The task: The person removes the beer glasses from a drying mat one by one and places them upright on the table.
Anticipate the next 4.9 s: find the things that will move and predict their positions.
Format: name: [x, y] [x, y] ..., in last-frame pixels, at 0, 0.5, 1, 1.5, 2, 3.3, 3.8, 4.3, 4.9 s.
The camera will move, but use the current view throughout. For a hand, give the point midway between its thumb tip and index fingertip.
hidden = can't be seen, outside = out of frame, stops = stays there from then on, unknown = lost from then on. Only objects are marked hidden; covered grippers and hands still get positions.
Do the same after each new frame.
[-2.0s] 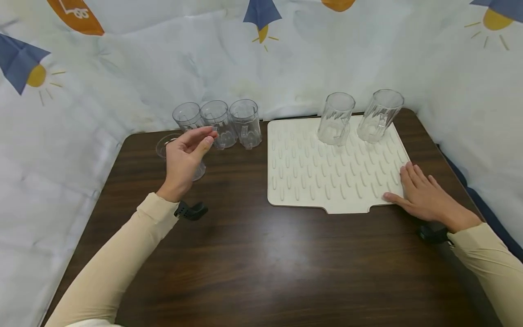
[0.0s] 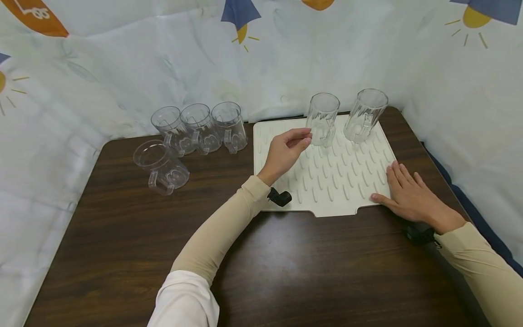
clear beer mug: [322, 119] [322, 119] [322, 119] [322, 119] [321, 118] [318, 120] [312, 124] [308, 128] [306, 128]
left hand: [304, 135] [314, 134] [323, 135] [325, 134] [330, 134] [319, 139] [312, 147] [307, 153] [303, 157]

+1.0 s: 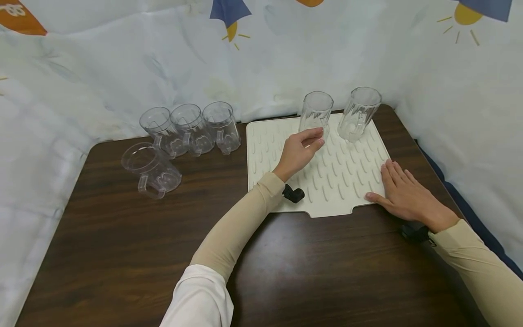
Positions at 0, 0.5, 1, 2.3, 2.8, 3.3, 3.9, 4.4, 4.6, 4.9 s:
clear beer mug: [315, 116] [315, 116] [315, 117] [311, 120] [305, 124] [301, 128] [298, 128] stops
left hand: [317, 134] [319, 134] [324, 133] [313, 139] [306, 147] [301, 154] [297, 158] [294, 159] [291, 160] [285, 159]

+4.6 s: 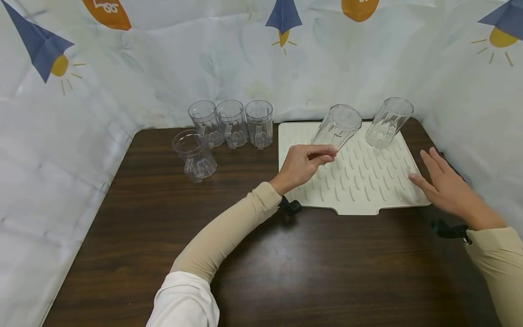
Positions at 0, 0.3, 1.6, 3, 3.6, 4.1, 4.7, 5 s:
clear beer mug: [337, 129] [337, 129] [333, 130] [317, 151] [318, 156] stops
left hand: [329, 156] [324, 154] [318, 155] [300, 176] [306, 181] [308, 183] stops
right hand: [414, 162] [429, 145] [418, 127] [361, 139] [347, 148] [338, 152] [335, 159] [335, 159]

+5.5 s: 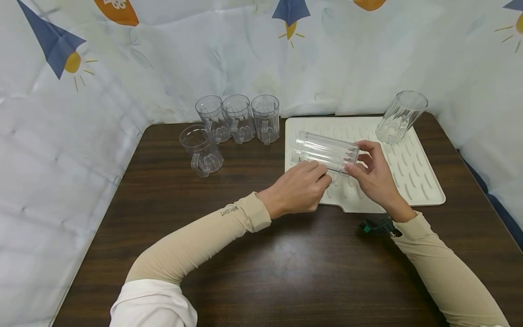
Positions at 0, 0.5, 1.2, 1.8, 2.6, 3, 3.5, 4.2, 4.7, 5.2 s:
clear beer mug: [327, 151] [332, 147] [342, 140] [339, 141] [329, 144] [327, 142] [327, 139] [322, 137] [320, 131] [317, 124]
left hand: [316, 183] [325, 176] [296, 161] [288, 166] [300, 167] [301, 164] [304, 161] [301, 158] [297, 155] [292, 150]
right hand: [344, 155] [350, 151] [363, 143] [360, 145] [349, 149] [347, 148] [348, 145] [344, 137] [356, 130] [371, 126]

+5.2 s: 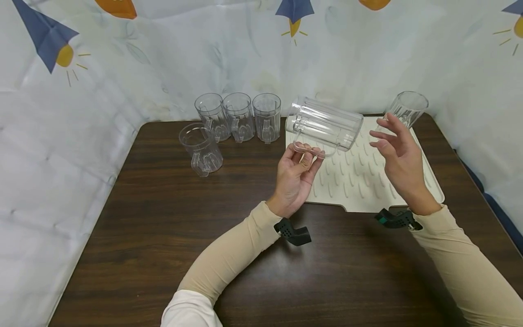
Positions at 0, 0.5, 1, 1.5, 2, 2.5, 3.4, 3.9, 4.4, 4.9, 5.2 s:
clear beer mug: [325, 124] [321, 117] [311, 114] [295, 116] [282, 119] [261, 124] [236, 140] [231, 146] stops
left hand: [299, 150] [294, 145] [282, 142] [270, 145] [260, 145] [245, 150] [222, 161] [218, 165] [220, 169] stops
right hand: [377, 126] [400, 125] [420, 125] [437, 130] [426, 143] [411, 158] [406, 174] stops

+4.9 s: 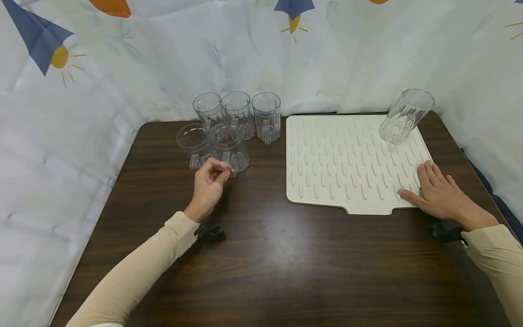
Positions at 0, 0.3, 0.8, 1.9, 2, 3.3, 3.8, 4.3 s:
left hand: [219, 171] [222, 173] [222, 172] [211, 166] [214, 163] [291, 138] [329, 138] [354, 133]

